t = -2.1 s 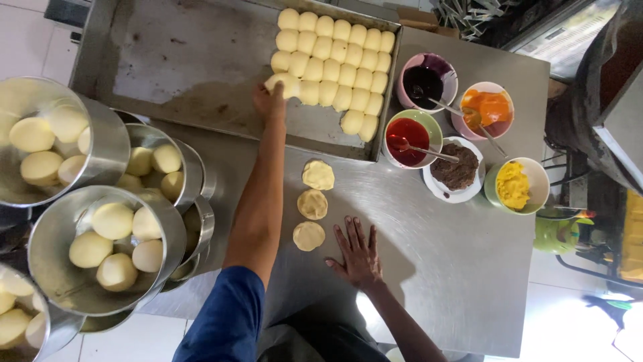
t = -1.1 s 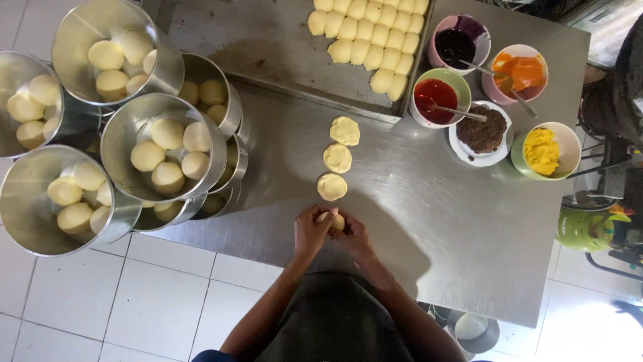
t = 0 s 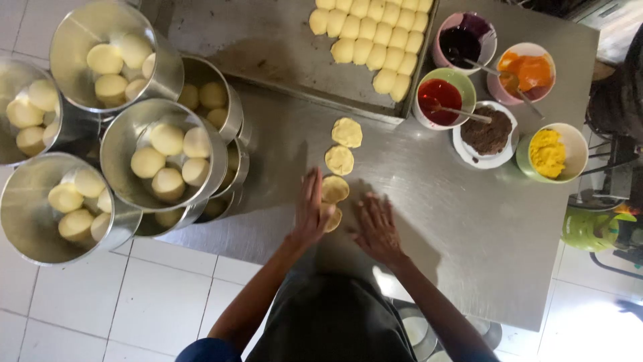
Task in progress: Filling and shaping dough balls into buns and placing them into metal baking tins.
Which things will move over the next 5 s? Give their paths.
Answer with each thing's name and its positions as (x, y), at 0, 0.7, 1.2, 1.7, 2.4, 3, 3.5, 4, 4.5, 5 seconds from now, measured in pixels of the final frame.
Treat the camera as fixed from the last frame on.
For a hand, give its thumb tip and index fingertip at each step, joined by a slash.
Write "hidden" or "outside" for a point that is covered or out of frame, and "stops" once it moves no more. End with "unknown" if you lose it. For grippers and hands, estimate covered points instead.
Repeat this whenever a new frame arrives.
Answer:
pale yellow dough ball: (320, 21) (320, 21) (326, 21) (288, 21) (338, 161) (326, 243) stops
left hand: (334, 202)/(318, 170) (318, 30)/(316, 36) (330, 19)/(316, 24) (279, 13)/(271, 23) (325, 151)/(320, 147) (321, 246)/(322, 228) (314, 276)/(321, 247) (332, 198)/(334, 185) (341, 54)/(330, 48) (357, 45)/(346, 48)
right hand: (349, 238)/(357, 204) (359, 225)/(371, 191) (358, 227)/(370, 192) (357, 226)/(370, 192) (362, 205)/(371, 181) (334, 248)/(332, 232) (336, 271)/(326, 245) (370, 229)/(373, 204) (366, 228)/(374, 200) (360, 228)/(371, 198)

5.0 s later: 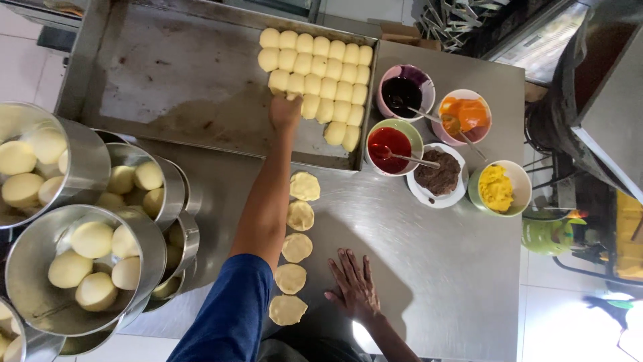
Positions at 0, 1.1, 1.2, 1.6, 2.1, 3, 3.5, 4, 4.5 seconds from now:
pale yellow dough ball: (291, 102) (227, 116) (245, 130) (330, 237) (339, 236) (343, 197) stops
pale yellow dough ball: (310, 107) (310, 107) (310, 107) (310, 107) (310, 107) (310, 107) (309, 108) (304, 109) (263, 114)
left hand: (302, 98)/(291, 101) (222, 105)/(213, 113) (237, 115)/(224, 120) (327, 219)/(320, 216) (322, 219)/(321, 202) (328, 175)/(315, 155) (312, 99)/(308, 113) (305, 103)/(295, 103) (260, 109)/(243, 112)
right hand: (325, 295)/(332, 260) (325, 295)/(333, 260) (330, 281)/(338, 253) (331, 247)/(333, 225) (345, 240)/(342, 234) (348, 253)/(364, 222) stops

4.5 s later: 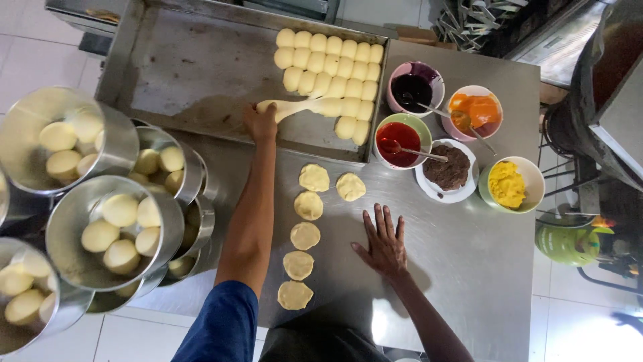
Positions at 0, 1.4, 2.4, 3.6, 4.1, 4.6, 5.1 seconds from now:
pale yellow dough ball: (276, 109) (341, 250) (346, 216) stops
pale yellow dough ball: (346, 128) (346, 128) (346, 128) (328, 123) (292, 124) (290, 151) (339, 267)
left hand: (273, 103)/(257, 106) (327, 231)/(330, 223) (346, 174)/(341, 157) (326, 115)/(313, 117) (288, 117)/(275, 121) (289, 142)/(276, 146) (340, 253)/(333, 239)
right hand: (352, 244)/(367, 212) (348, 254)/(345, 246) (362, 257)/(371, 227) (356, 256)/(369, 223) (355, 257)/(367, 223) (367, 241)/(381, 218) (339, 266)/(337, 263)

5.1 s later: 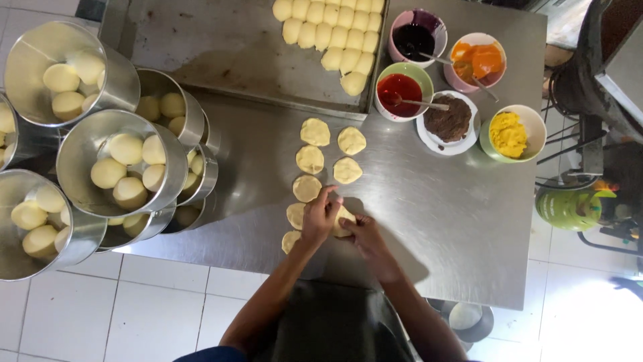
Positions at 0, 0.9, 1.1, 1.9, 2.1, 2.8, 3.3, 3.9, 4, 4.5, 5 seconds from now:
pale yellow dough ball: (343, 220) (348, 197) stops
pale yellow dough ball: (353, 83) (353, 83) (353, 83) (355, 90) (346, 96) (347, 174) (337, 235) (339, 224) stops
left hand: (343, 202)/(336, 191) (352, 174)/(340, 146) (358, 102)/(347, 94) (356, 82)/(346, 80) (347, 90)/(335, 91) (343, 173)/(336, 171) (339, 223)/(330, 220) (354, 262)/(348, 226) (353, 258)/(347, 222) (344, 142)/(328, 118) (335, 63)/(329, 72)
right hand: (342, 220)/(341, 217) (362, 228)/(372, 197) (364, 228)/(376, 196) (361, 226)/(375, 192) (360, 226)/(374, 192) (356, 213)/(376, 183) (337, 245)/(337, 240) (339, 262)/(343, 230) (340, 265)/(346, 230) (363, 247)/(373, 219) (361, 245)/(374, 216)

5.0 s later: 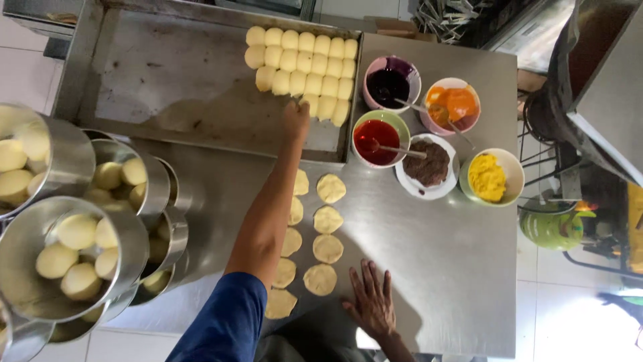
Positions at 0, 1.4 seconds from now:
pale yellow dough ball: (307, 105) (254, 117)
left hand: (305, 102)/(299, 111) (247, 112)/(236, 120)

